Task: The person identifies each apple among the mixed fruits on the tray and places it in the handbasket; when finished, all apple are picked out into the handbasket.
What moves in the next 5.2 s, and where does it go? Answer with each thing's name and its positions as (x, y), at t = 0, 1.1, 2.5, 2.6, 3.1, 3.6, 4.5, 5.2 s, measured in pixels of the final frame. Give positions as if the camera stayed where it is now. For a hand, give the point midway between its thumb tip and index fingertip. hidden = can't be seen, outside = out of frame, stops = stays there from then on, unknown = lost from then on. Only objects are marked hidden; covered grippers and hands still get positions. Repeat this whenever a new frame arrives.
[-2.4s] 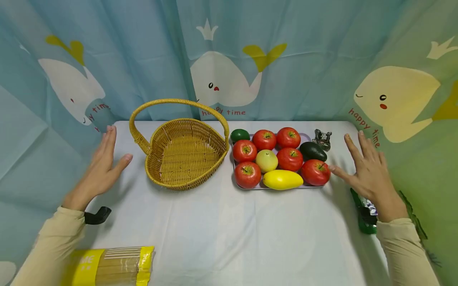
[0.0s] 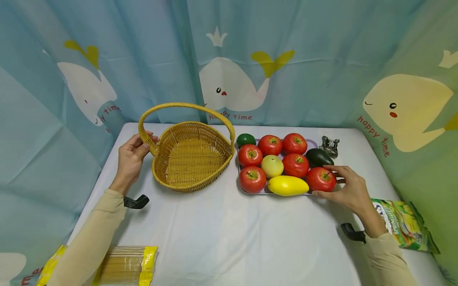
red apple: (321, 180) (329, 177) (304, 166) (301, 166) (290, 163) (277, 158) (256, 160) (243, 161)
right hand: (328, 180) (336, 176) (314, 166) (311, 166) (300, 162) (285, 156) (263, 159) (250, 160)

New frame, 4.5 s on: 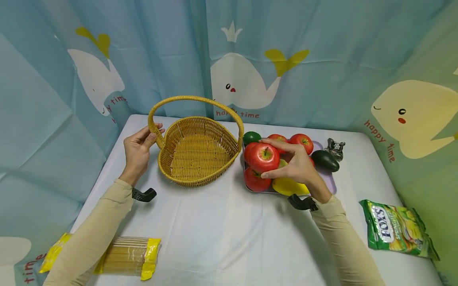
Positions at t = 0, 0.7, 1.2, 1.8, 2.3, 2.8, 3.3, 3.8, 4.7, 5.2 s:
red apple: (263, 158) (251, 158) (240, 160) (220, 159) (207, 153) (201, 148) (196, 141) (192, 135) (188, 133) (187, 134)
right hand: (271, 158) (258, 159) (247, 162) (227, 160) (213, 153) (207, 148) (202, 141) (199, 135) (194, 133) (193, 135)

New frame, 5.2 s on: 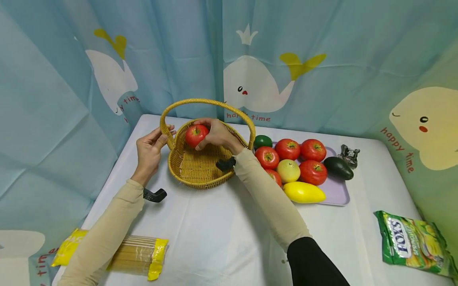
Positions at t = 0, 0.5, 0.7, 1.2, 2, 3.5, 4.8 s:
right hand: (203, 137) (203, 137) (202, 139) (201, 139) (201, 138) (236, 159) (273, 183)

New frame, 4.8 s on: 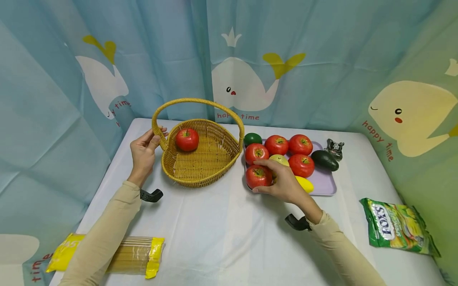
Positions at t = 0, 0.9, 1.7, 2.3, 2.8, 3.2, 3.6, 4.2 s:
red apple: (258, 177) (258, 177) (257, 177) (259, 174) (256, 171) (250, 167) (243, 165) (227, 163)
right hand: (263, 177) (262, 180) (262, 178) (263, 174) (260, 172) (255, 167) (249, 168) (234, 167)

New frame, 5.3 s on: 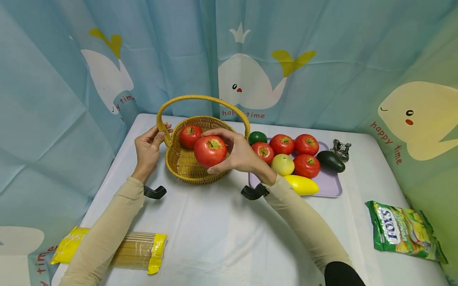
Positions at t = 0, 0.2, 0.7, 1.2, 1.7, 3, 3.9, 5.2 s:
red apple: (210, 151) (207, 149) (204, 143) (197, 142) (192, 144) (185, 153) (182, 157) (183, 160)
right hand: (215, 152) (211, 150) (208, 143) (201, 144) (195, 145) (190, 154) (188, 158) (190, 159)

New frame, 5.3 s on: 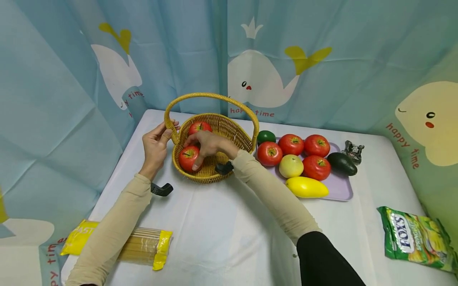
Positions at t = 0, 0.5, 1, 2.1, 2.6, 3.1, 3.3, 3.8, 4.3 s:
right hand: (197, 157) (208, 153) (222, 155) (286, 156) (313, 156) (324, 165) (327, 167) stops

